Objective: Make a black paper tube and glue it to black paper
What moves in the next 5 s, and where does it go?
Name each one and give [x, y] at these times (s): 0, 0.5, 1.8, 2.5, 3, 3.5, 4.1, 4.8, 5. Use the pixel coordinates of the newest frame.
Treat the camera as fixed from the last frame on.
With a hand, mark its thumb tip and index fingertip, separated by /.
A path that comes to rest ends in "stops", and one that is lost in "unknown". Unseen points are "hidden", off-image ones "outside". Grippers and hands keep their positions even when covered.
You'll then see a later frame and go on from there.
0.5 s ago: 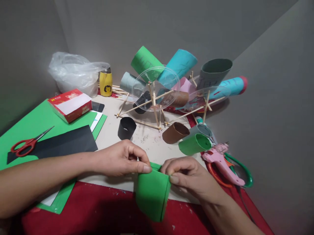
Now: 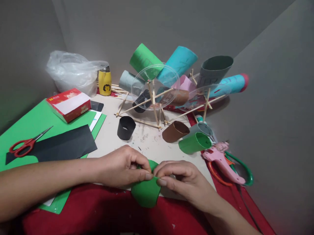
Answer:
green paper tube: [146, 187] [148, 195] [156, 187] [157, 186] [155, 178] [152, 188] [152, 197] [157, 196] [155, 194]
left hand: [153, 178]/[145, 184] [154, 180]/[146, 186] [154, 168]/[147, 174] [155, 159]/[146, 166] [148, 149]/[141, 157] [153, 157]/[143, 166] [158, 169]/[144, 175] stops
right hand: [157, 180]/[155, 185] [157, 181]/[155, 184] [163, 167]/[158, 167] [162, 160]/[157, 165] [160, 157]/[151, 156] [161, 153]/[152, 154] [158, 170]/[159, 178] [163, 170]/[162, 174] [159, 167]/[159, 174]

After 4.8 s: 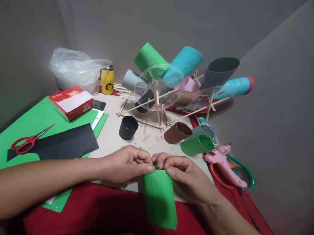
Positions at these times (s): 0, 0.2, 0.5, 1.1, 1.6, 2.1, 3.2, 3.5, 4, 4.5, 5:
green paper tube: [160, 197] [158, 196] [152, 195] [151, 197] [161, 191] [156, 172] [161, 142] [160, 141] [148, 129] stops
brown paper tube: [178, 133] [178, 133] [178, 133] [178, 133] [178, 133] [178, 133] [178, 133] [179, 132] [180, 136] [176, 211] [162, 192]
left hand: [162, 169]/[147, 174] [163, 169]/[146, 174] [163, 173]/[147, 177] [159, 175]/[148, 181] [158, 164]/[147, 170] [146, 147]/[145, 151] [154, 163]/[168, 153] [153, 154]/[159, 152] [144, 142]/[157, 136] [175, 198]/[179, 196] [167, 187]/[164, 194]
right hand: [166, 171]/[165, 175] [163, 168]/[162, 175] [159, 176]/[160, 180] [156, 177]/[157, 180] [168, 167]/[166, 171] [170, 162]/[170, 166] [180, 139]/[180, 128] [178, 137]/[173, 131] [182, 141]/[177, 141] [180, 195]/[180, 206] [169, 188]/[171, 198]

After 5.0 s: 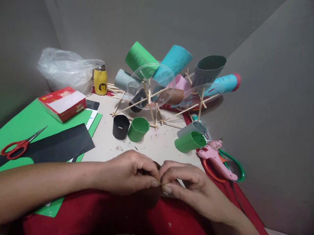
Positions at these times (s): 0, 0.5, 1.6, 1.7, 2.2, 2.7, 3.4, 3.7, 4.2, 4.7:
brown paper tube: [151, 191] [152, 191] [150, 195] [150, 194] [148, 196] [149, 192] [150, 193] [153, 200] [154, 201] [150, 199]
left hand: [159, 186]/[157, 193] [158, 181]/[156, 187] [159, 188]/[156, 194] [158, 187]/[156, 193] [157, 187]/[153, 192] [157, 180]/[151, 186] [156, 182]/[150, 187] stops
right hand: [162, 186]/[163, 196] [168, 184]/[167, 190] [161, 184]/[161, 191] [163, 183]/[163, 192] [160, 184]/[160, 190] [162, 180]/[161, 182] [160, 178]/[161, 185] [163, 181]/[165, 188] [163, 182]/[165, 189] [160, 186]/[160, 191]

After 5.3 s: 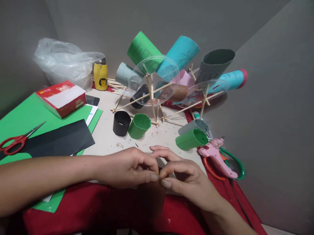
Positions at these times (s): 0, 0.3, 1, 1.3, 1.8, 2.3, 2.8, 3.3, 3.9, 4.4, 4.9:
brown paper tube: [152, 196] [156, 191] [158, 192] [153, 188] [156, 191] [157, 191] [159, 194] [157, 197] [159, 195] [158, 195] [155, 198]
left hand: [160, 182]/[149, 185] [160, 177]/[150, 180] [158, 173]/[149, 178] [158, 179]/[146, 183] [157, 177]/[149, 183] [156, 175]/[147, 181] [157, 175]/[146, 180] [156, 177]/[147, 183] [157, 177]/[148, 183] [158, 177]/[149, 183] [157, 181]/[149, 186]
right hand: [159, 182]/[160, 185] [169, 179]/[168, 181] [171, 175]/[170, 178] [160, 177]/[160, 182] [162, 176]/[161, 179] [167, 174]/[167, 179] [169, 174]/[168, 180] [164, 175]/[165, 183] [168, 176]/[167, 181] [168, 178]/[168, 182] [164, 180]/[164, 183]

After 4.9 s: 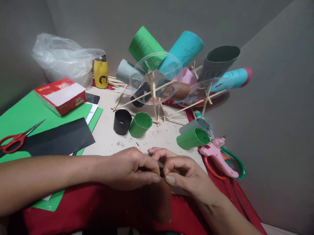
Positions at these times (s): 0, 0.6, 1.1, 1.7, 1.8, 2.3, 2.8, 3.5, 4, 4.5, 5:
brown paper tube: [157, 198] [155, 197] [153, 196] [151, 197] [152, 196] [153, 192] [153, 192] [153, 188] [151, 185] [152, 187] [159, 175]
left hand: [158, 181]/[151, 186] [158, 179]/[150, 186] [156, 178]/[151, 185] [157, 181]/[147, 186] [158, 181]/[148, 186] [155, 179]/[148, 185] [154, 180]/[148, 188] [155, 178]/[150, 185] [155, 175]/[149, 181] [159, 178]/[152, 186] [160, 151]/[151, 159]
right hand: [166, 180]/[166, 183] [163, 177]/[164, 181] [163, 177]/[163, 181] [160, 178]/[160, 182] [162, 178]/[162, 183] [161, 177]/[162, 182] [161, 179]/[162, 184] [158, 179]/[166, 189] [159, 178]/[159, 181] [161, 181]/[160, 182] [177, 159]/[165, 152]

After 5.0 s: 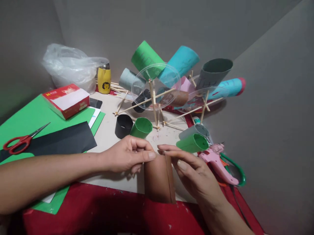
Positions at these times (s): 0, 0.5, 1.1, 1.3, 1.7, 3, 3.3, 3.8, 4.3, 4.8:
brown paper tube: [159, 178] [160, 154] [167, 147] [166, 147] [161, 156] [144, 143] stops
green paper tube: [192, 143] [192, 143] [192, 143] [192, 143] [192, 143] [194, 142] [185, 148] [170, 220] [157, 205] [152, 197]
left hand: [161, 155]/[151, 163] [148, 135]/[143, 143] [156, 145]/[148, 152] [157, 148]/[149, 156] [153, 157]/[155, 159] [149, 170]/[156, 165] [156, 187]/[150, 191] [176, 195]/[163, 191] [166, 194]/[157, 183] [161, 187]/[156, 187]
right hand: [177, 164]/[165, 157] [185, 171]/[180, 148] [173, 160]/[171, 159] [174, 157]/[172, 157] [211, 143]/[202, 141] [197, 144]/[193, 143] [200, 154]/[195, 160] [187, 208]/[178, 209] [172, 195]/[171, 200] [161, 186]/[166, 194]

